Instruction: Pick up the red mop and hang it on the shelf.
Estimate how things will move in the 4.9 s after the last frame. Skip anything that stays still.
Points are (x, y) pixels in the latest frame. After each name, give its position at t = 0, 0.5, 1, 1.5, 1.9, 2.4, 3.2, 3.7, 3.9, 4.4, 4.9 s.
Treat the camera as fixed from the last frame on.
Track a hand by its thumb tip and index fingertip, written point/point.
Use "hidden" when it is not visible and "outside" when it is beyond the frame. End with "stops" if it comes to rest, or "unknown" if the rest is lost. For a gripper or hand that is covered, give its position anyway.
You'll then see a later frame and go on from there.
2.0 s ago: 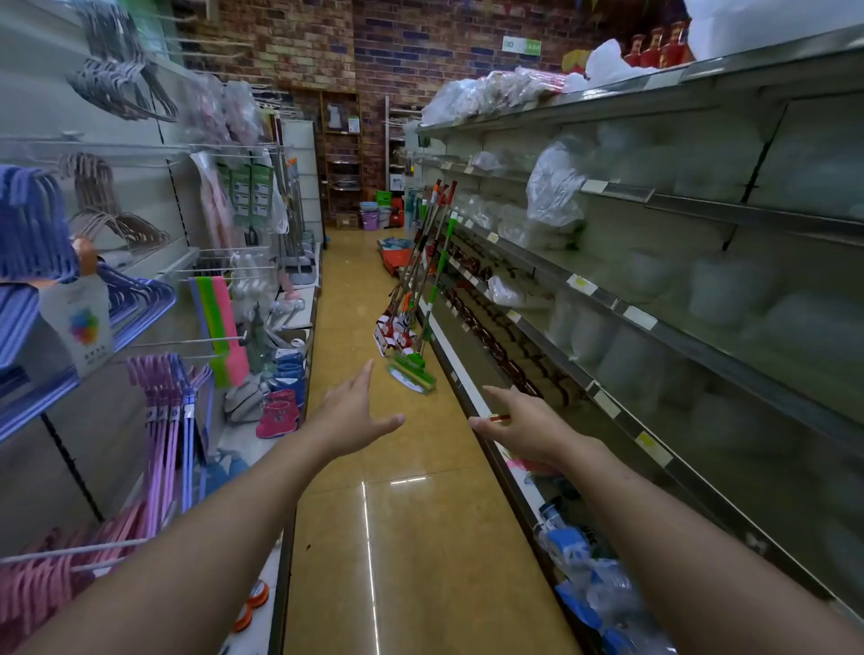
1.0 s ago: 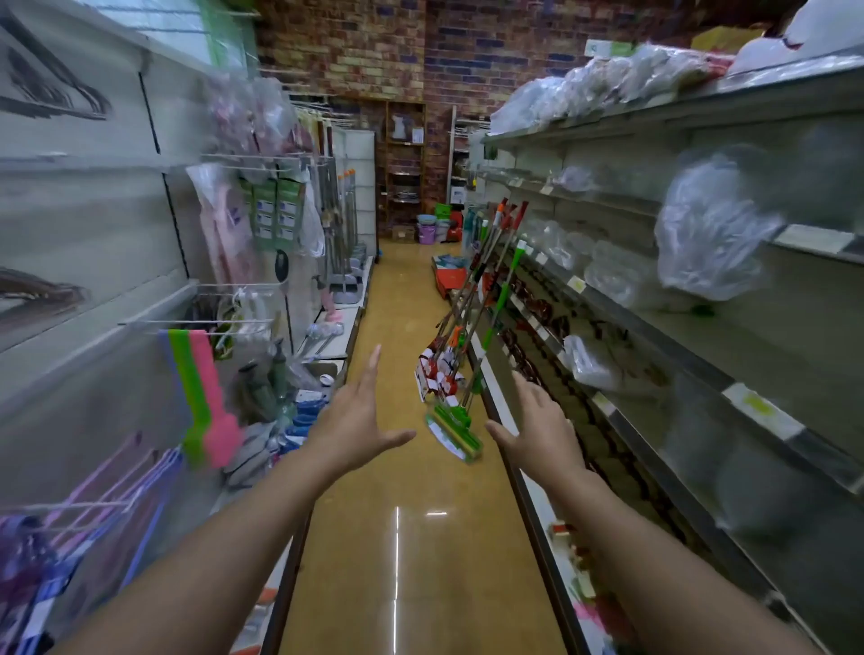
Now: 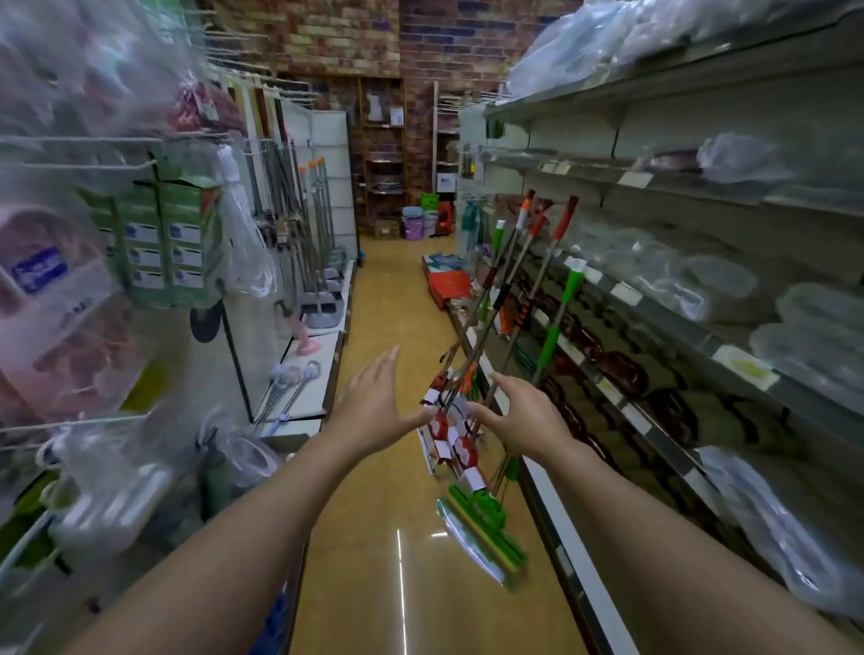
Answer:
left hand: (440, 408)/(396, 338) (441, 297)/(407, 260) (422, 248)/(410, 221) (435, 240)/(430, 229) (450, 238)/(449, 226) (454, 235)/(462, 224) (478, 244)/(492, 233) (487, 247)/(502, 238) (490, 253)/(504, 245) (500, 252)/(504, 258) (489, 249)/(493, 254)
right hand: (463, 401)/(489, 367) (453, 293)/(471, 278) (434, 247)/(451, 237) (449, 242)/(465, 238) (470, 237)/(488, 231) (463, 233)/(482, 228) (484, 235)/(503, 232) (497, 238)/(515, 237) (501, 241)/(517, 243) (507, 234)/(510, 241) (495, 229)/(496, 235)

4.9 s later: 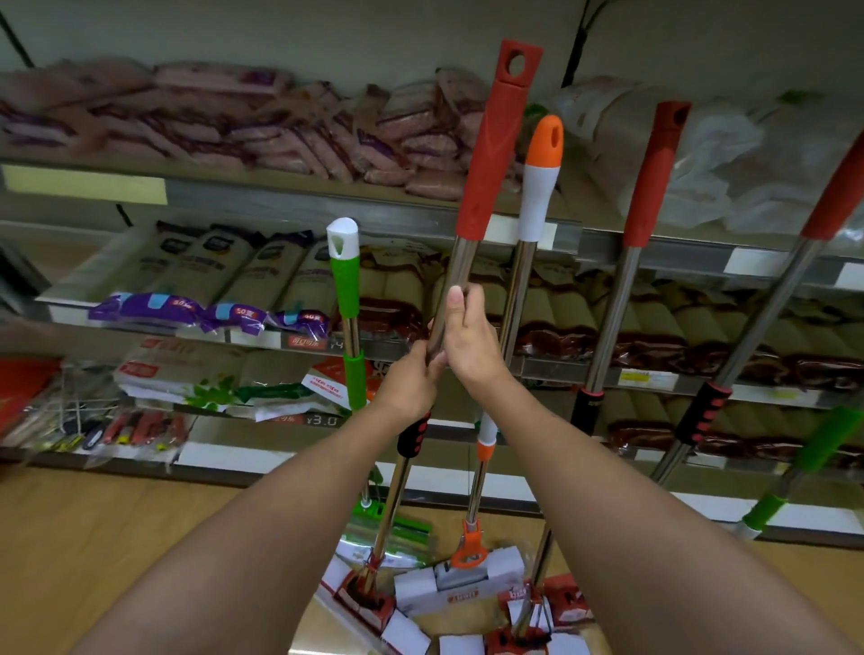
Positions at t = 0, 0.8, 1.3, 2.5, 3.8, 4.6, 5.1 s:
red-handled mop: (408, 452) (301, 493) (167, 518) outside outside outside outside
left hand: (444, 352)/(436, 349) (274, 393)/(270, 369) (19, 411)/outside unknown
right hand: (449, 285)/(444, 298) (213, 298)/(244, 305) outside unknown

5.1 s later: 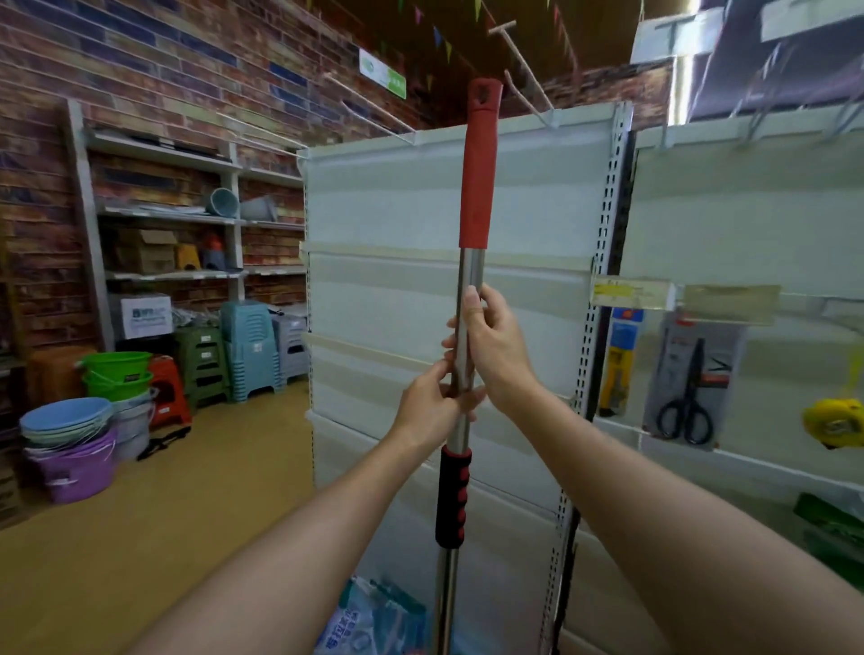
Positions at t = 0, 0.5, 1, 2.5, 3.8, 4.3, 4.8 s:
red-handled mop: (450, 527) (452, 450) (471, 406) (495, 366) (506, 363) (504, 363) (510, 353)
left hand: (486, 388)/(475, 365) (473, 330)/(474, 321) (479, 295)/(481, 285) (521, 220)/(492, 145) (529, 231)/(502, 164) (533, 233)/(507, 168) (538, 232)/(515, 175)
right hand: (467, 287)/(455, 298) (461, 251)/(455, 266) (462, 214)/(479, 198) (500, 153)/(517, 104) (514, 171)/(526, 129) (514, 175)/(531, 135) (521, 197)/(540, 148)

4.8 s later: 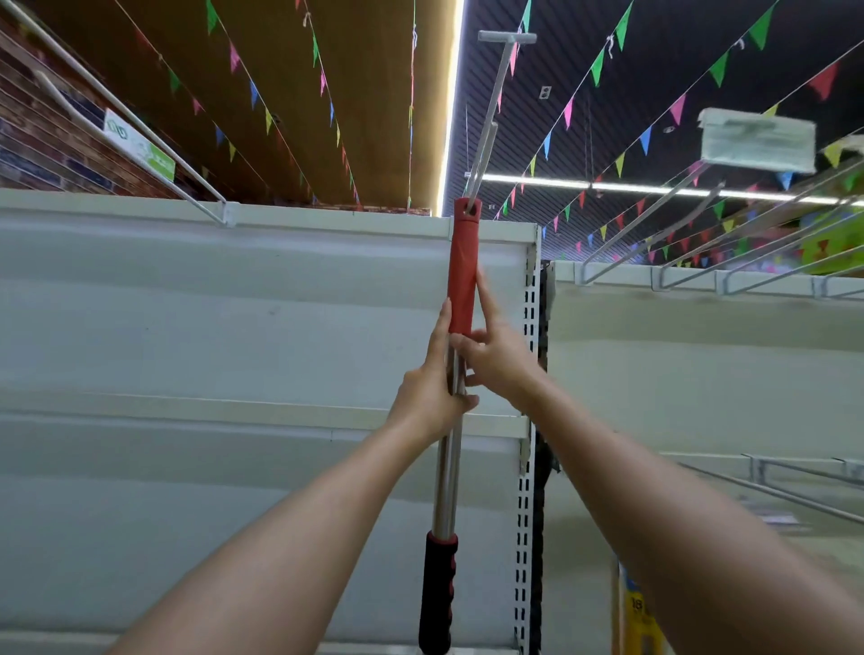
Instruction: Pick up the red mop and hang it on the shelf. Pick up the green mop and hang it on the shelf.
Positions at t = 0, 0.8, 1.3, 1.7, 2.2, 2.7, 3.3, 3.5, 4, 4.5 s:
red-handled mop: (436, 619) (453, 585) (442, 580) (436, 585) (442, 592) (449, 600) (449, 600) (449, 600) hidden hidden
left hand: (476, 388)/(443, 296) (470, 391)/(445, 315) (464, 389)/(444, 314) (463, 388)/(443, 320) (461, 403)/(444, 328) (449, 475)/(412, 394) outside/(518, 570) outside unknown
right hand: (452, 333)/(480, 261) (456, 341)/(473, 278) (453, 342)/(470, 281) (451, 344)/(469, 285) (450, 369)/(477, 307) (454, 451)/(470, 399) outside/(619, 609) outside unknown

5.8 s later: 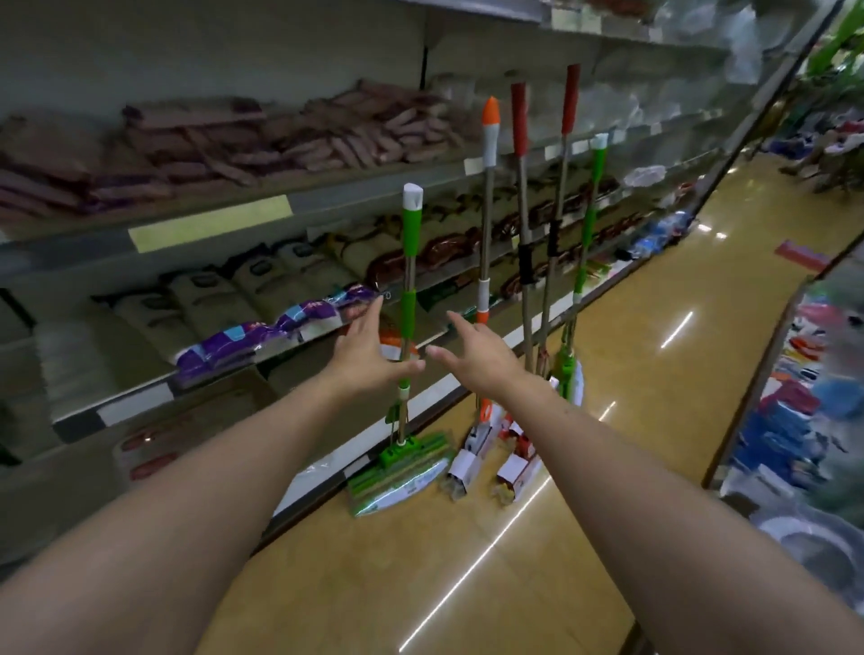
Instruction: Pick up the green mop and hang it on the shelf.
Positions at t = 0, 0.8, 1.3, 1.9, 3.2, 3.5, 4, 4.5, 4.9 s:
green mop with white tip: (406, 354) (406, 354) (400, 356) (405, 363) (227, 427) outside outside hidden hidden
left hand: (428, 361)/(381, 291) (436, 290)/(393, 248) (422, 277)/(399, 258) (423, 275)/(411, 269) (209, 253)/(157, 227) outside unknown
right hand: (426, 344)/(449, 305) (410, 266)/(424, 239) (406, 241)/(405, 224) (418, 253)/(417, 247) (114, 116)/(112, 108) unknown

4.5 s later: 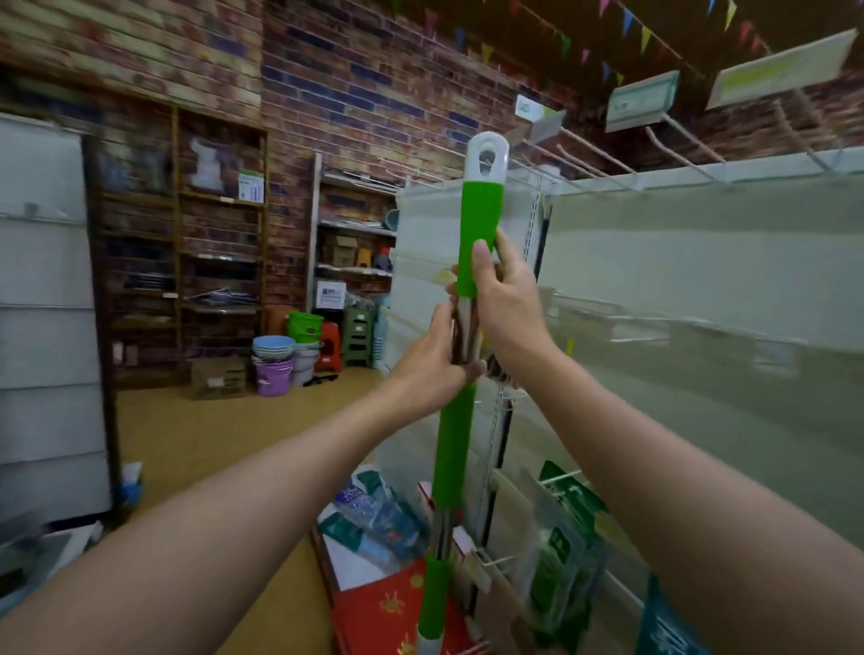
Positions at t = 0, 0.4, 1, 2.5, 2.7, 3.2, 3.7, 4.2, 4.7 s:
green mop with white tip: (448, 493) (356, 397) (333, 339) (351, 267) (354, 260) (362, 257) (370, 263) (383, 267) (390, 267)
left hand: (489, 356)/(473, 311) (395, 314)/(394, 287) (365, 291)/(368, 271) (380, 239)/(383, 230) (385, 231)/(385, 224) (392, 227)/(394, 219) (399, 232)/(403, 223) (411, 235)/(416, 226) (420, 244)/(415, 220)
right hand: (474, 240)/(465, 231) (383, 230)/(381, 223) (356, 236)/(356, 233) (373, 206)/(378, 199) (375, 197)/(377, 192) (385, 193)/(392, 186) (397, 198)/(402, 195) (405, 216)/(416, 197) (418, 224)/(416, 203)

